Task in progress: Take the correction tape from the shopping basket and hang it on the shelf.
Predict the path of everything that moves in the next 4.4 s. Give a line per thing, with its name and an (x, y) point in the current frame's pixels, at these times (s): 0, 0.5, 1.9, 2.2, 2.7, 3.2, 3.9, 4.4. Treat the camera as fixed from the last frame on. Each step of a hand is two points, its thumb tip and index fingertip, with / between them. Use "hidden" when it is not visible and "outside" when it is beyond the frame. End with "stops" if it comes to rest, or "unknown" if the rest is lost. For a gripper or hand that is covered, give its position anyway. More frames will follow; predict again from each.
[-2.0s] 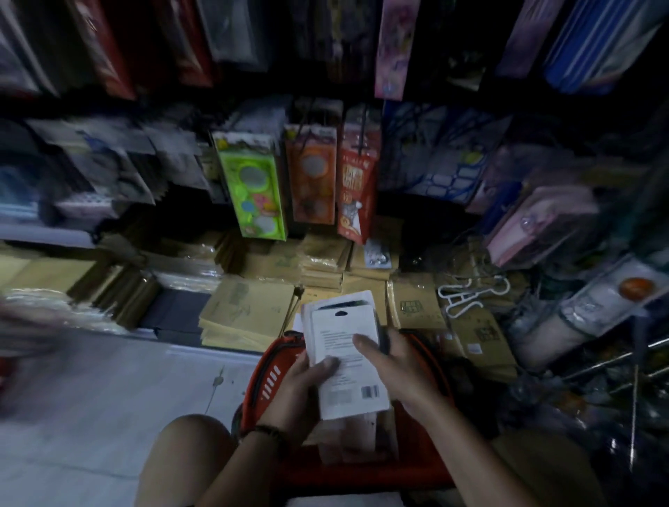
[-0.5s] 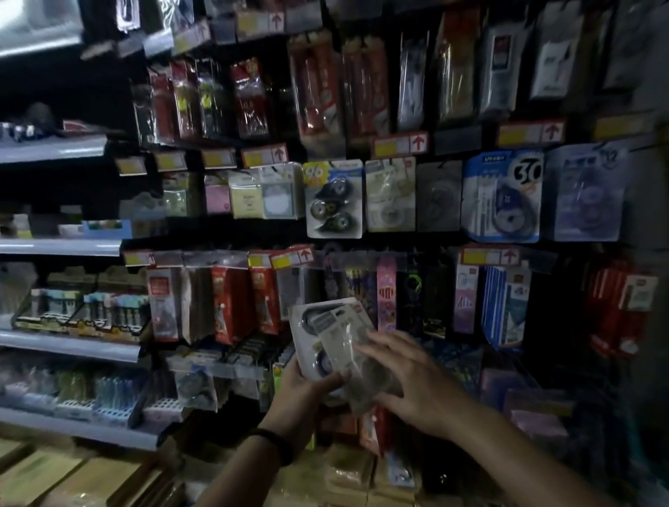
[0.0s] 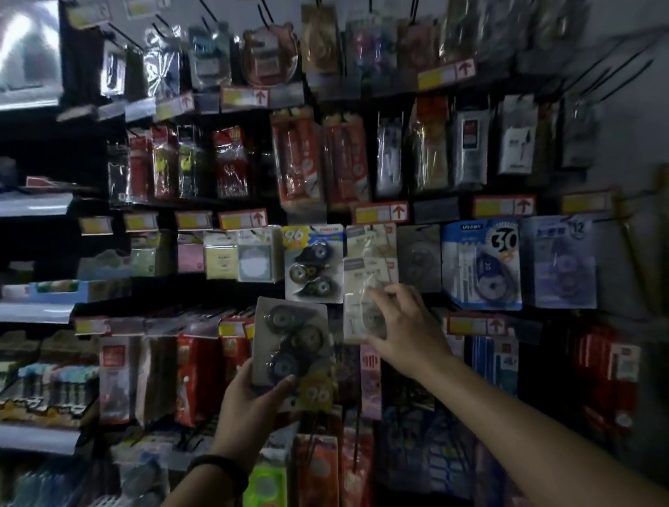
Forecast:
white correction tape pack: (370, 298) (370, 260) (370, 259) (370, 259) (370, 259) (370, 259) (370, 259) hidden
yellow-blue 96 correction tape pack: (294, 353) (305, 319) (308, 302) (303, 286) (303, 261) (310, 262) (312, 263) hidden
left hand: (295, 376)/(286, 354) (304, 347)/(292, 325) (290, 309)/(295, 303) (286, 309)/(280, 294) (280, 335)/(277, 317) (281, 350)/(278, 339) (293, 434)/(289, 428) outside
right hand: (363, 337)/(369, 286) (369, 293)/(369, 251) (316, 345)/(318, 268) (306, 326)/(312, 259) (307, 299)/(310, 242) (323, 292)/(317, 245) (311, 364)/(317, 344) outside

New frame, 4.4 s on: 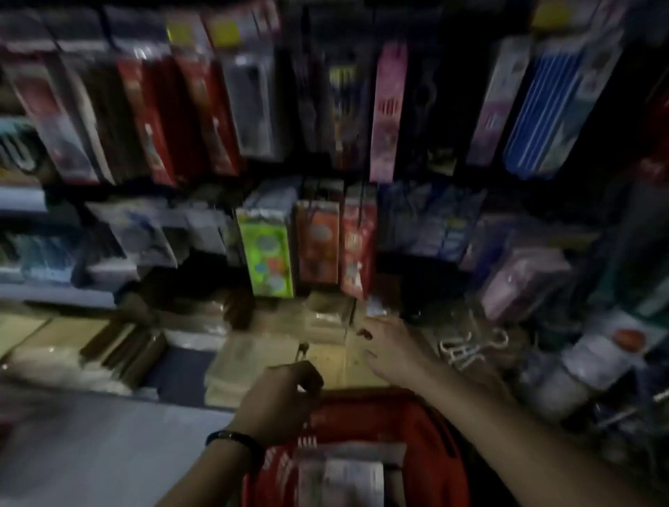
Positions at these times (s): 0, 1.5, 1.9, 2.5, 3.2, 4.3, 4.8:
yellow-blue 96 correction tape pack: hidden (354, 457) (350, 461) (352, 463) (361, 430) (377, 278) (322, 24)
yellow-blue 96 correction tape pack: hidden hidden (345, 456) (346, 458) (377, 408) (301, 238) (230, 48)
right hand: (362, 350)/(358, 340) (376, 459)/(376, 447) (374, 460)/(373, 459) (377, 468)/(376, 461) (392, 417)/(398, 405) (405, 256)/(395, 211) (348, 187)/(343, 33)

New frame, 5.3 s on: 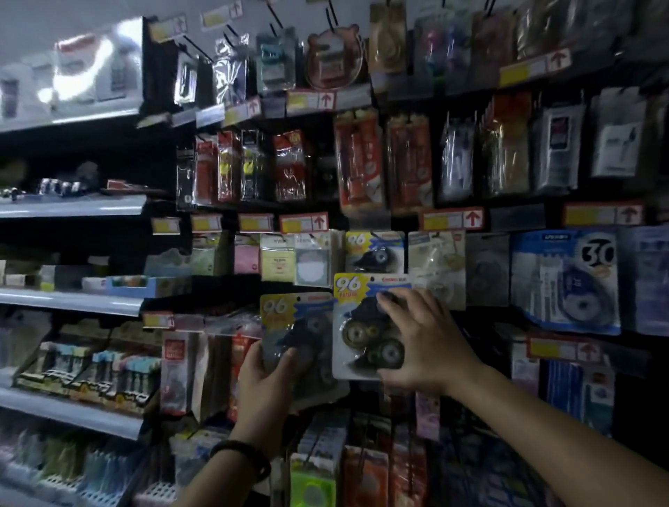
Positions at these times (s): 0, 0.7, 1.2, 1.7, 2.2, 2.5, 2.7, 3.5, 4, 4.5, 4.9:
yellow-blue 96 correction tape pack: (372, 326) (363, 268) (369, 267) (371, 253) (371, 253) hidden hidden hidden hidden hidden hidden
yellow-blue 96 correction tape pack: (300, 350) (292, 319) (309, 320) (322, 322) (351, 309) (364, 281) (368, 268) stops
left hand: (295, 350)/(293, 339) (282, 323)/(279, 313) (299, 324)/(299, 314) (311, 323)/(311, 315) (337, 315)/(325, 299) (349, 327)/(336, 298) (348, 325)/(339, 297) (347, 334)/(342, 315) (343, 370)/(341, 351) outside outside
right hand: (377, 376)/(381, 298) (360, 308)/(374, 249) (375, 299)/(381, 258) (341, 340)/(343, 271) (364, 351)/(357, 278) (375, 325)/(371, 261) (378, 309)/(371, 249) (388, 300)/(378, 252) (380, 309)/(374, 282) outside outside

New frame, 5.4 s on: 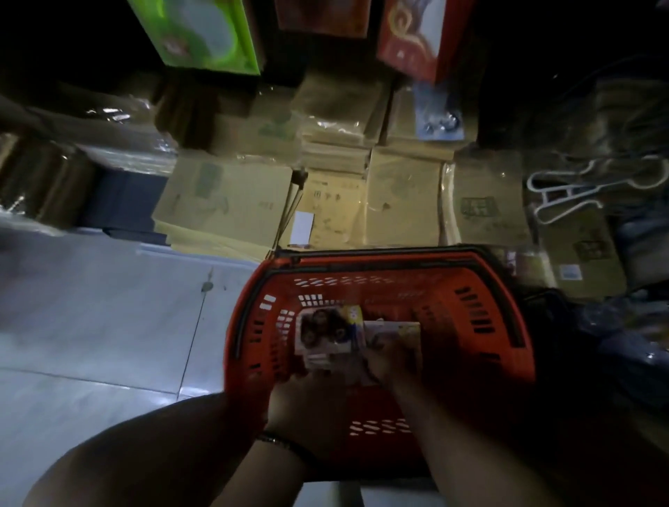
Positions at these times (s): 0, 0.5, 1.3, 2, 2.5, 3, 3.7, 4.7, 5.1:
yellow-blue 96 correction tape pack: (389, 345) (389, 345) (374, 353) (370, 355) (392, 405) hidden hidden hidden hidden
yellow-blue 96 correction tape pack: (329, 329) (342, 333) (345, 338) (349, 347) (325, 357) hidden hidden hidden hidden
right hand: (356, 347)/(364, 358) (373, 346)/(381, 353) (375, 358)/(386, 322) (387, 362)/(379, 338) (402, 371)/(392, 220) unknown

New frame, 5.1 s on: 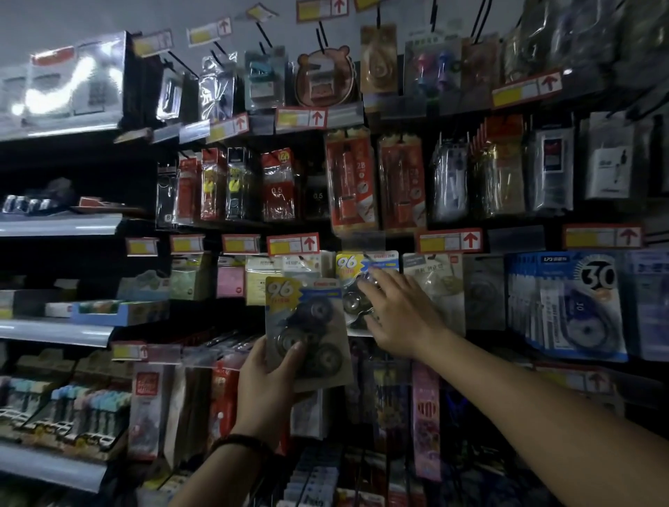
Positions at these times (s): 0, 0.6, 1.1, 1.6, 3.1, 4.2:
yellow-blue 96 correction tape pack: (367, 294) (375, 271) hidden hidden hidden hidden
yellow-blue 96 correction tape pack: (306, 332) (346, 332) (363, 292) (367, 295) hidden hidden
left hand: (301, 343)/(296, 334) (341, 340)/(336, 331) (344, 353)/(333, 315) (351, 358)/(337, 339) outside outside
right hand: (364, 317)/(360, 278) (359, 383)/(350, 302) (370, 340)/(369, 276) (377, 333)/(368, 275) outside outside

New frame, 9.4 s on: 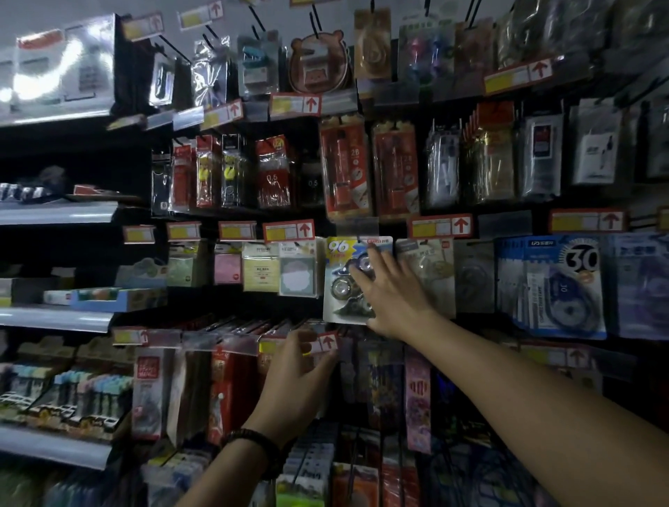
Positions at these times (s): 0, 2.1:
left hand: (334, 349)/(325, 335) outside
right hand: (370, 319)/(354, 261) outside

